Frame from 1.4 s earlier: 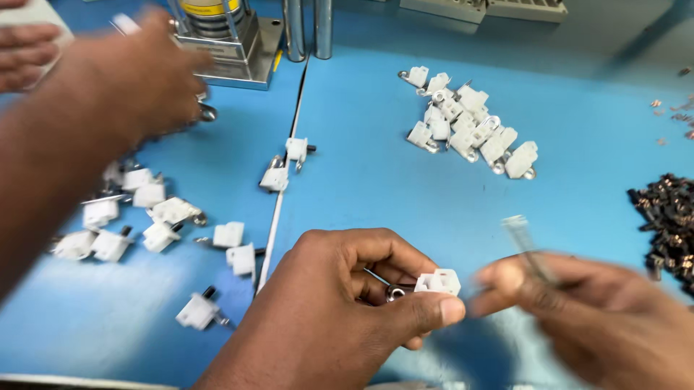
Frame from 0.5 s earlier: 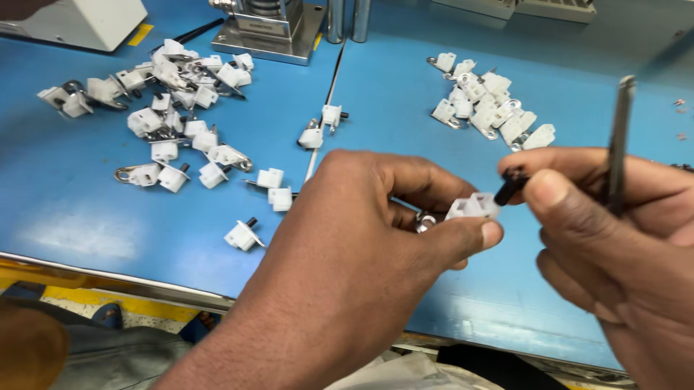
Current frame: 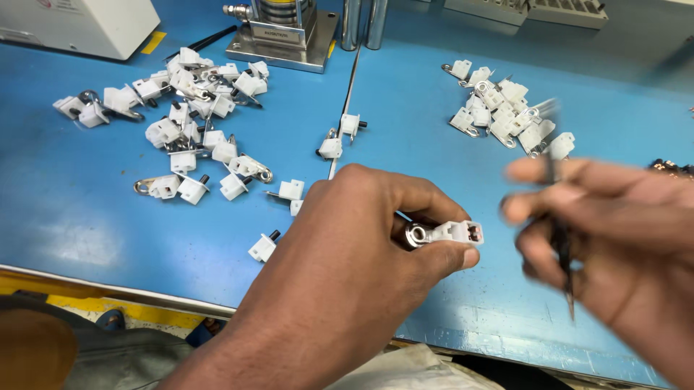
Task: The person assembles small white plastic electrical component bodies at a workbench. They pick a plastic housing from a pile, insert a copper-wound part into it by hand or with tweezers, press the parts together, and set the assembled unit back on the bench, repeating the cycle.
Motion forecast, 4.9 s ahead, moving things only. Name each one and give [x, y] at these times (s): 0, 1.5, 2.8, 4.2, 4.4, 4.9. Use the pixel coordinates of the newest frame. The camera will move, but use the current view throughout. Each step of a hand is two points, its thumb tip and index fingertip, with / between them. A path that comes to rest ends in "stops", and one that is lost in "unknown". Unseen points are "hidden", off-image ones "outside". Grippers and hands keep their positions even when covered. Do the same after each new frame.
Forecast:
black metal tweezers: [560, 227] [502, 105] [688, 175] [472, 174] [629, 139] [514, 106]
white plastic housing with metal lug: [455, 232] [312, 162] [300, 153] stops
white plastic housing with metal lug: [463, 120] [463, 120] [513, 224] [421, 237] [378, 196] [350, 184]
black and copper insert: [474, 232] hidden [288, 157] stops
left hand: [474, 256]/[459, 228] [309, 178]/[306, 165] [548, 248]/[532, 234] [422, 256]/[425, 245] [395, 208]/[384, 201] [454, 167]/[436, 141]
right hand: [555, 200]/[531, 178] [478, 139]/[494, 116] [591, 225]/[595, 217] [449, 107]/[444, 112] [571, 134]/[572, 130] [503, 130]/[522, 121]

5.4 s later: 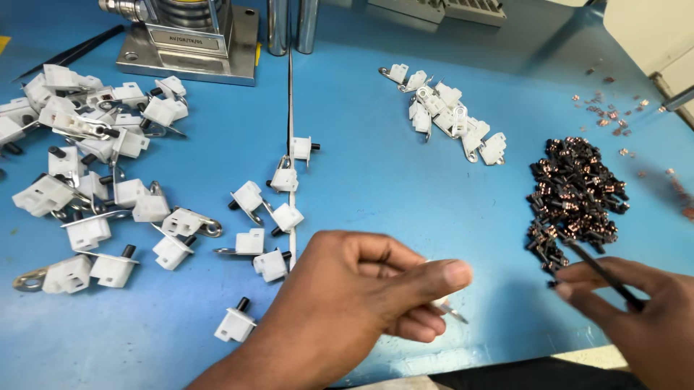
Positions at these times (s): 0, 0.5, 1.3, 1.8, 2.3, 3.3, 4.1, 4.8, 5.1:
black metal tweezers: [602, 274] [595, 265] [569, 183] [618, 172] [582, 153] [584, 237] [603, 224] outside outside
white plastic housing with metal lug: [439, 301] [523, 254] [484, 249] [590, 277] [457, 261] [271, 219] stops
white plastic housing with metal lug: hidden hidden hidden hidden hidden [474, 281] [546, 298] [609, 281] [638, 287]
black and copper insert: [553, 284] [532, 258] [551, 259] [583, 260] hidden hidden hidden hidden hidden
black and copper insert: hidden hidden hidden hidden hidden [540, 254] [565, 260] [621, 275] [652, 274]
left hand: [447, 269]/[432, 293] [554, 278]/[512, 258] [502, 265]/[476, 254] [624, 302]/[577, 279] [499, 268]/[477, 257] [501, 303]/[476, 294] [566, 331]/[550, 299] [630, 318]/[584, 294] [681, 318]/[626, 295]
right hand: [558, 287]/[565, 272] [547, 261]/[549, 255] [510, 243]/[518, 235] [690, 158]/[626, 137] [563, 126]/[551, 108] [538, 256]/[552, 253] [559, 284]/[565, 273] outside outside/[664, 162]

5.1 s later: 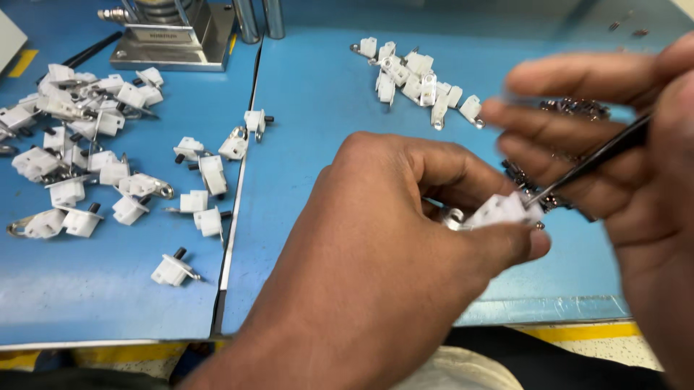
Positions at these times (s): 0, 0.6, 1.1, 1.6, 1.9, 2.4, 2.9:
black metal tweezers: [607, 152] [606, 229] [559, 244] [502, 249] [518, 218] [457, 129] [496, 130]
white plastic housing with metal lug: [501, 212] [262, 195] [228, 204] stops
white plastic housing with metal lug: [385, 89] [385, 89] [372, 118] [358, 149] [359, 156] [357, 197] [363, 209]
black and copper insert: hidden hidden [510, 245] [459, 249] [459, 228] [425, 219] [371, 206]
left hand: [541, 242]/[513, 230] [282, 216]/[278, 211] [411, 123]/[397, 103] [370, 167]/[368, 132] [374, 166]/[360, 147] [376, 214]/[375, 195] [384, 235]/[366, 214]
right hand: outside/[560, 82] [545, 224]/[555, 215] [519, 263]/[540, 253] [466, 258]/[472, 245] [470, 231]/[478, 232] [412, 197]/[435, 198] [482, 110]/[461, 127]

